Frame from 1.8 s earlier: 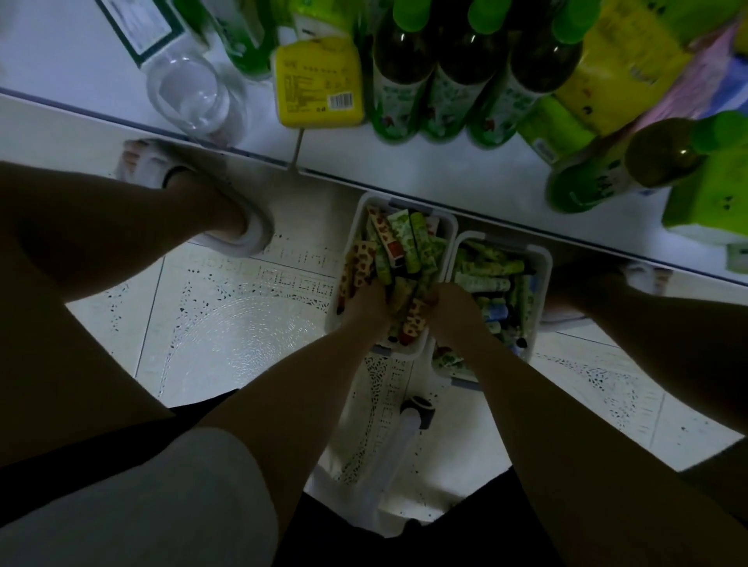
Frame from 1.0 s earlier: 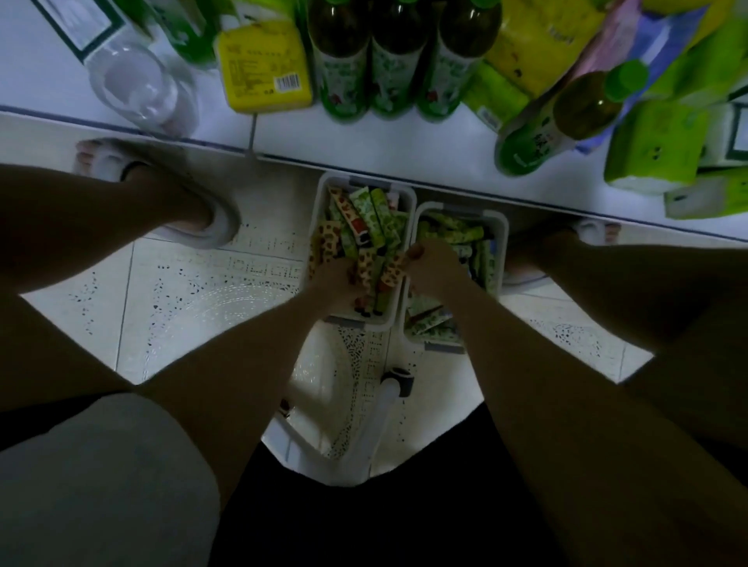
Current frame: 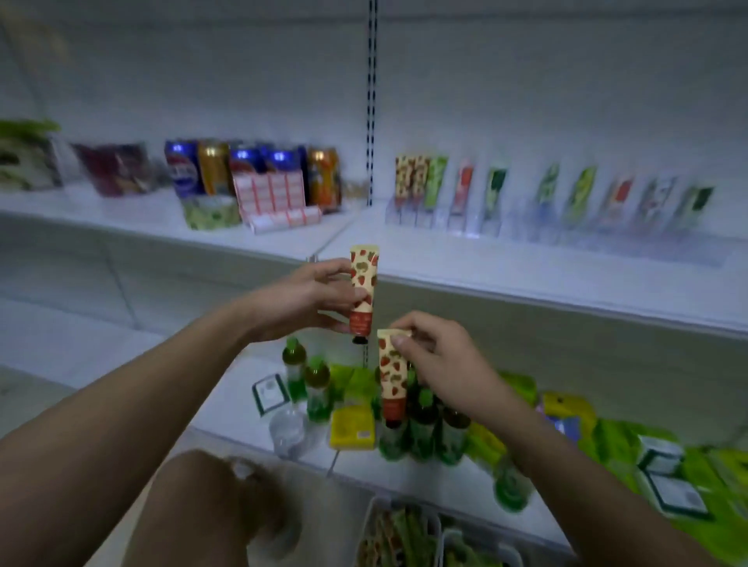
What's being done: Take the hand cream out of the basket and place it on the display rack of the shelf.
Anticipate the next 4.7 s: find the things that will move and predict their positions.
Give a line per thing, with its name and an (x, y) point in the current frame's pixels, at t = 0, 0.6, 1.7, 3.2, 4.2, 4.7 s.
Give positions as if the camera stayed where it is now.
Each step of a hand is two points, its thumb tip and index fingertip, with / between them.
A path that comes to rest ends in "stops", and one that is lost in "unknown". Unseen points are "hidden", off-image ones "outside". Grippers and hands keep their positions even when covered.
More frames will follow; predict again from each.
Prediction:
strawberry-print hand cream tube: (363, 290) (374, 184) (396, 170) (399, 189) stops
strawberry-print hand cream tube: (393, 374) (463, 209) (422, 171) (416, 187) stops
left hand: (367, 298)/(371, 285) (378, 180)/(367, 157) (398, 166)/(389, 142) (386, 174)/(381, 155) (352, 519)/(350, 524) (362, 551)/(360, 557)
right hand: (392, 336)/(386, 339) (478, 164)/(469, 172) (434, 145)/(426, 136) (428, 155)/(424, 163) (391, 500)/(398, 519) outside

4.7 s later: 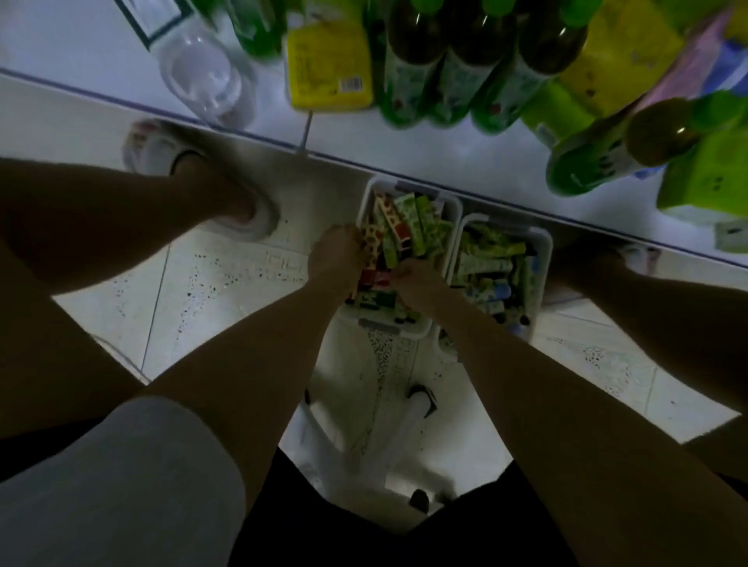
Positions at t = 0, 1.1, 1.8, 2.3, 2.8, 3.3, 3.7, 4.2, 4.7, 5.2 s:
strawberry-print hand cream tube: (372, 247) (358, 295) (363, 252) hidden hidden hidden hidden hidden hidden hidden
strawberry-print hand cream tube: hidden (413, 288) (410, 232) outside hidden hidden hidden hidden hidden hidden
left hand: (359, 243)/(357, 245) (384, 259)/(383, 229) (382, 242)/(380, 225) unknown
right hand: (393, 279)/(392, 286) (410, 287)/(408, 283) (417, 214)/(398, 224) unknown

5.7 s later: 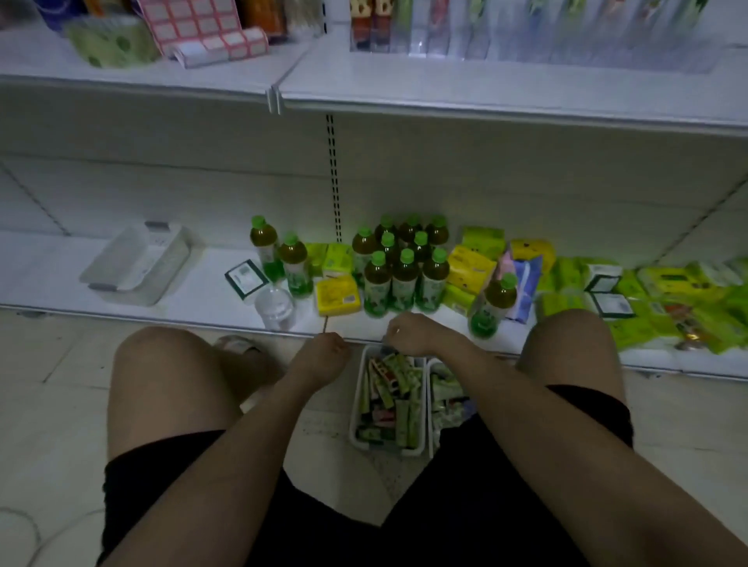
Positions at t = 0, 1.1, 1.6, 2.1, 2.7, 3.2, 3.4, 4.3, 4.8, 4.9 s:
strawberry-print hand cream tube: (383, 374) (379, 366) (378, 374) (381, 311) (366, 136) outside outside outside stops
green patterned hand cream tube: hidden (404, 369) (408, 371) (405, 319) (419, 175) (444, 5) outside outside outside outside
left hand: (347, 350)/(345, 356) (394, 372)/(394, 378) (389, 385)/(387, 383) (396, 332)/(386, 314) (363, 131)/(369, 124) outside outside outside (427, 48)/(419, 41) (428, 46)/(420, 42)
right hand: (385, 337)/(402, 344) (414, 378)/(416, 380) (421, 376)/(424, 374) (412, 299)/(410, 301) (419, 130)/(419, 132) outside outside outside outside outside

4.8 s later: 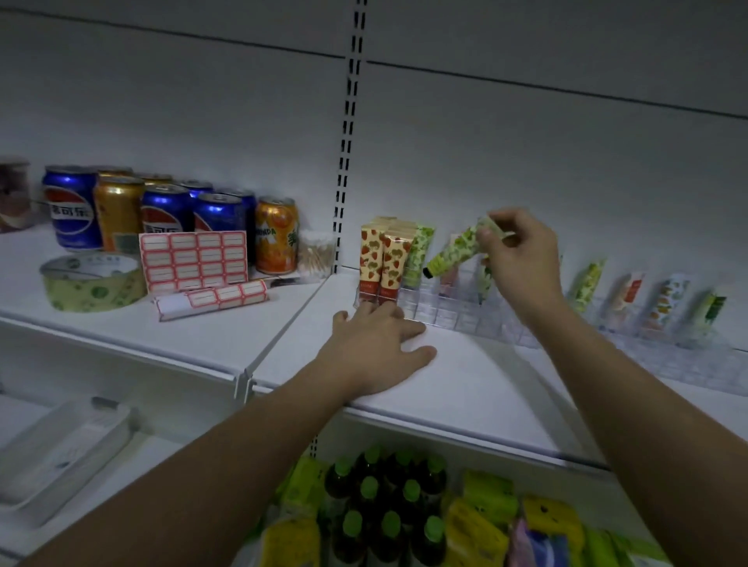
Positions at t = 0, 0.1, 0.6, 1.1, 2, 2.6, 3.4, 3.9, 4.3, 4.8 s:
green patterned hand cream tube: (460, 248) (455, 234) (436, 244) (434, 259) stops
left hand: (433, 343)/(425, 322) (434, 343)/(426, 323) (434, 342)/(425, 321) (432, 340)/(424, 322) (335, 562)/(344, 545) outside unknown
right hand: (484, 228)/(482, 219) (476, 211)/(472, 206) (450, 216)/(436, 213) (446, 222)/(444, 204) outside outside outside outside outside outside

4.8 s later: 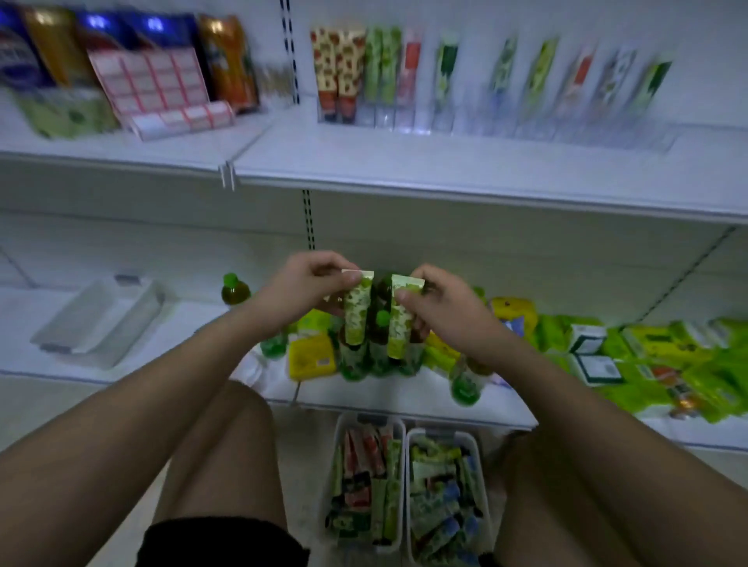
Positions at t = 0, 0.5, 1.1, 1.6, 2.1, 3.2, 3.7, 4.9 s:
green patterned hand cream tube: (356, 309) (332, 120) (358, 3) (375, 42) (371, 52) (369, 72) (369, 72) hidden
green patterned hand cream tube: (402, 317) (411, 145) (413, 44) (401, 29) (404, 41) (388, 60) (387, 73) hidden
left hand: (358, 275)/(359, 279) (319, 58)/(326, 70) outside outside (376, 4)/(370, 8) (391, 149)/(408, 146) (395, 156)/(403, 142) (324, 385)/(325, 387)
right hand: (397, 291)/(408, 300) (427, 99)/(426, 105) outside/(422, 0) outside outside/(408, 1) (393, 14)/(388, 18) (403, 30)/(391, 24) (358, 400)/(362, 406)

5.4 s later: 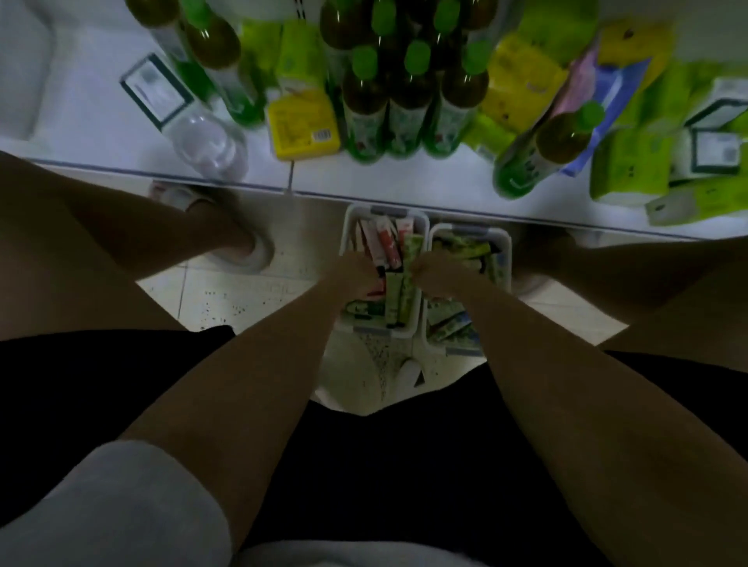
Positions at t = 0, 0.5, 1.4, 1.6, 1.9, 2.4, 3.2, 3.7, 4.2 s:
green patterned hand cream tube: (393, 298) (393, 298) (396, 270) (397, 262) (388, 181) outside hidden hidden hidden
green patterned hand cream tube: (407, 300) (401, 311) (433, 289) (429, 257) (441, 158) outside hidden hidden hidden

